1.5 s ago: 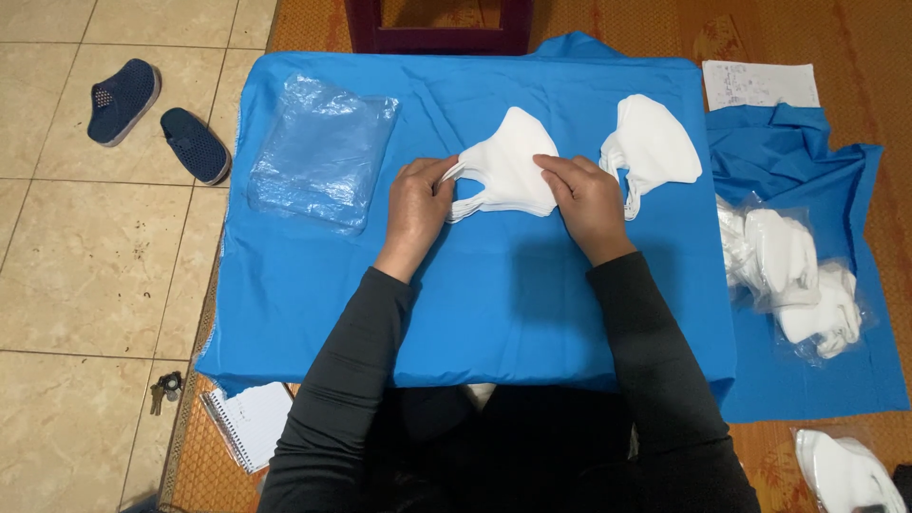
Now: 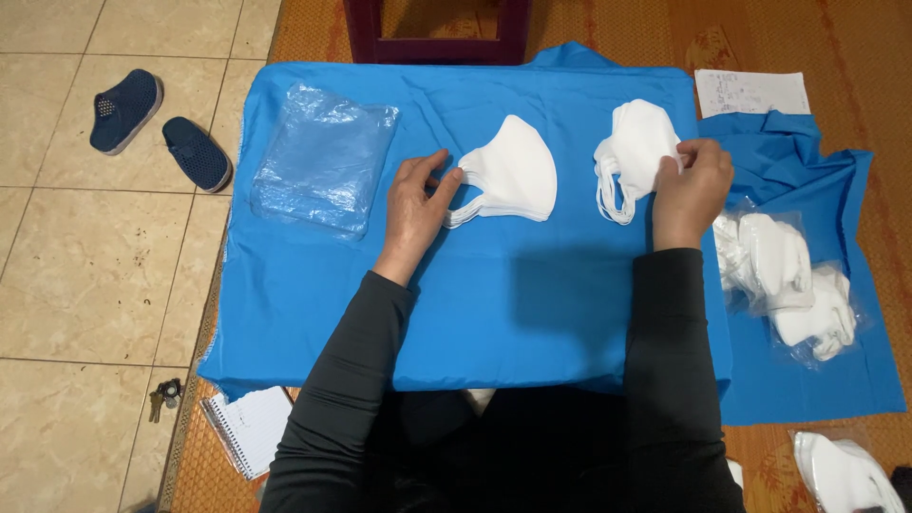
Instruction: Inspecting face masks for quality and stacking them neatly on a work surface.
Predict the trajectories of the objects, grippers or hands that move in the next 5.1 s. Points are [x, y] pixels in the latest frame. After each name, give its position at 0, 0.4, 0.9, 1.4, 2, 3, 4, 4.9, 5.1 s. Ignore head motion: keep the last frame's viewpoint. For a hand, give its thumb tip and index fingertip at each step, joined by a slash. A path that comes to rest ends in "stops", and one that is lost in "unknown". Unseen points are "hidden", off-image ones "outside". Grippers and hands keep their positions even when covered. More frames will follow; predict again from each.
white face mask: [643, 144] [649, 128] [531, 149] [514, 156] [508, 166] stops
left hand: [458, 170]/[444, 153] [460, 173]/[446, 150] [489, 192]/[470, 134] [455, 171]/[450, 141] [455, 188]/[455, 159] [461, 180]/[445, 148] stops
right hand: [669, 163]/[681, 153] [695, 142]/[696, 136] [579, 164]/[588, 137] [560, 169]/[564, 138] [545, 173]/[535, 155] [641, 152]/[645, 130] [660, 171]/[689, 139] [680, 164]/[688, 141] [678, 158]/[684, 150]

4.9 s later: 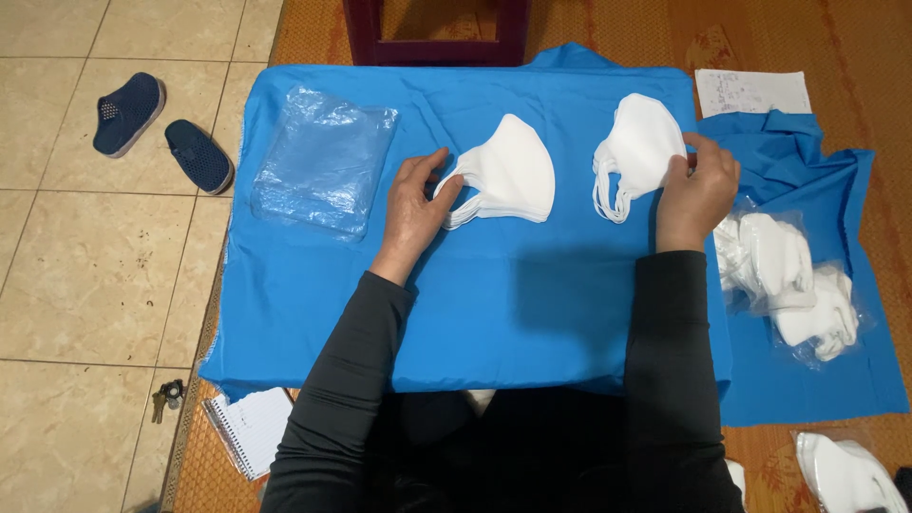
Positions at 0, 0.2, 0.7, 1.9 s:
white face mask: [644, 143] [642, 143] [574, 139] [507, 163]
left hand: [462, 181]/[446, 151] [462, 181]/[446, 151] [471, 194]/[450, 126] [454, 186]/[451, 157]
right hand: [680, 163]/[688, 140] [678, 158]/[684, 149] [623, 144]/[635, 135] [545, 174]/[541, 151]

